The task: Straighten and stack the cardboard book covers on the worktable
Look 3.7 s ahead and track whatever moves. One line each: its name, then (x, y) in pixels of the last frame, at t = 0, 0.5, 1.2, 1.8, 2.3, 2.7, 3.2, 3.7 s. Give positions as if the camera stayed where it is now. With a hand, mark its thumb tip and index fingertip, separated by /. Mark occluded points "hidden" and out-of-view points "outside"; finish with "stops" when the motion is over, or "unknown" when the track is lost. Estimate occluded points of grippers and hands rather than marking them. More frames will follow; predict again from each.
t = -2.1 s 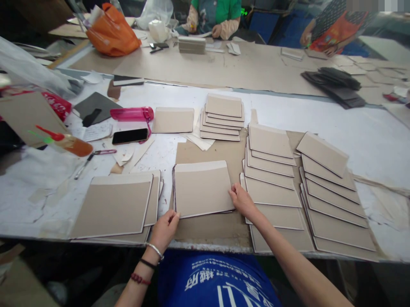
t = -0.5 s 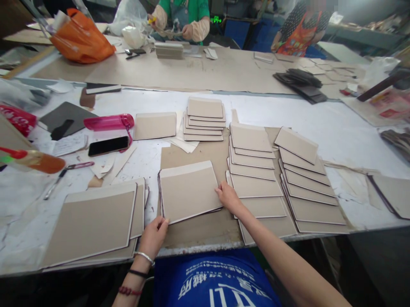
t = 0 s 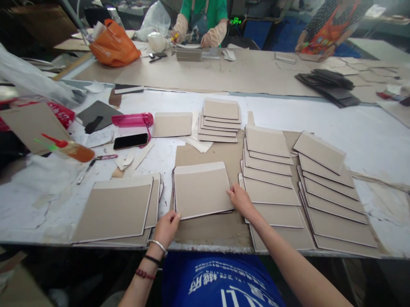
left hand: (180, 214)/(176, 224) (180, 215)/(176, 223) (180, 215)/(177, 224) (179, 215)/(177, 223) (174, 220)/(193, 205) (177, 217)/(186, 201) (185, 218)/(187, 202) (185, 218)/(187, 203)

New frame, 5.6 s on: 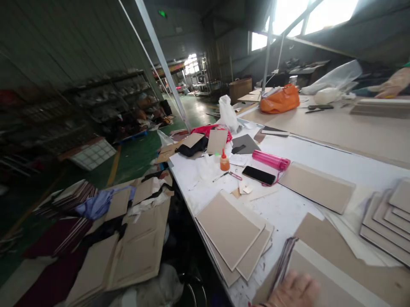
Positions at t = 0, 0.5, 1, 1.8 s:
beige book cover with pale border: hidden hidden (343, 299) outside

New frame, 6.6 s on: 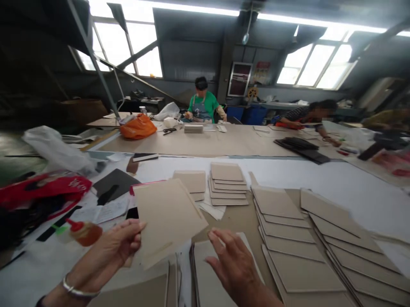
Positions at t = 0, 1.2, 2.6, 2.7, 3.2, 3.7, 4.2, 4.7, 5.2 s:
beige cardboard cover panel: (168, 218) (234, 289) (231, 282) stops
left hand: (147, 224)/(141, 226) outside outside outside outside outside outside outside outside
right hand: (213, 251)/(209, 232) (271, 290)/(273, 304) (262, 289)/(266, 287) (263, 289)/(266, 288) (262, 290)/(265, 288) (262, 290)/(264, 287) stops

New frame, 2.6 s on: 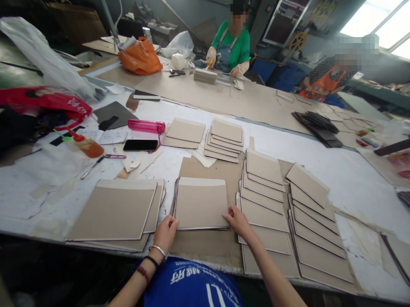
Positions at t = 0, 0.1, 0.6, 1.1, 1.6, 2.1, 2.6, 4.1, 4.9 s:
left hand: (178, 219)/(176, 226) (178, 219)/(176, 226) (178, 220)/(176, 227) (181, 220)/(176, 227) (183, 221)/(176, 226) (182, 221)/(175, 226) (180, 220)/(175, 226) (178, 220)/(174, 225) (175, 221)/(187, 213)

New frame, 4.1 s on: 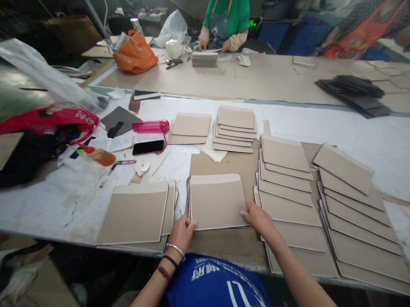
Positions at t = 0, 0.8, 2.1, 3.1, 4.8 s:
left hand: (193, 221)/(190, 227) (190, 222)/(202, 213) (193, 220)/(204, 212) (213, 204)/(212, 189) (191, 208)/(193, 201)
right hand: (243, 212)/(247, 211) (243, 213)/(246, 210) (220, 204)/(221, 187) (224, 200)/(225, 185) (241, 194)/(242, 191)

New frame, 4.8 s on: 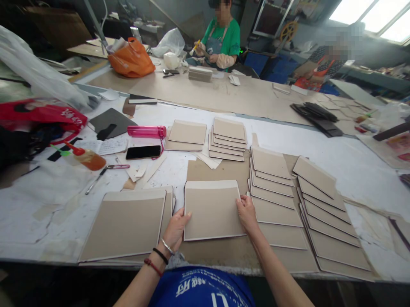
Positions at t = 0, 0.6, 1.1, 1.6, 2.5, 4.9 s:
beige cardboard cover panel: (213, 211) (211, 211) (210, 209) (210, 213) (201, 214) (182, 173)
right hand: (238, 198)/(238, 196) (206, 207)/(211, 191) (207, 204)/(209, 190) (194, 197)/(195, 184) (172, 200)/(173, 185) (200, 169)/(199, 174)

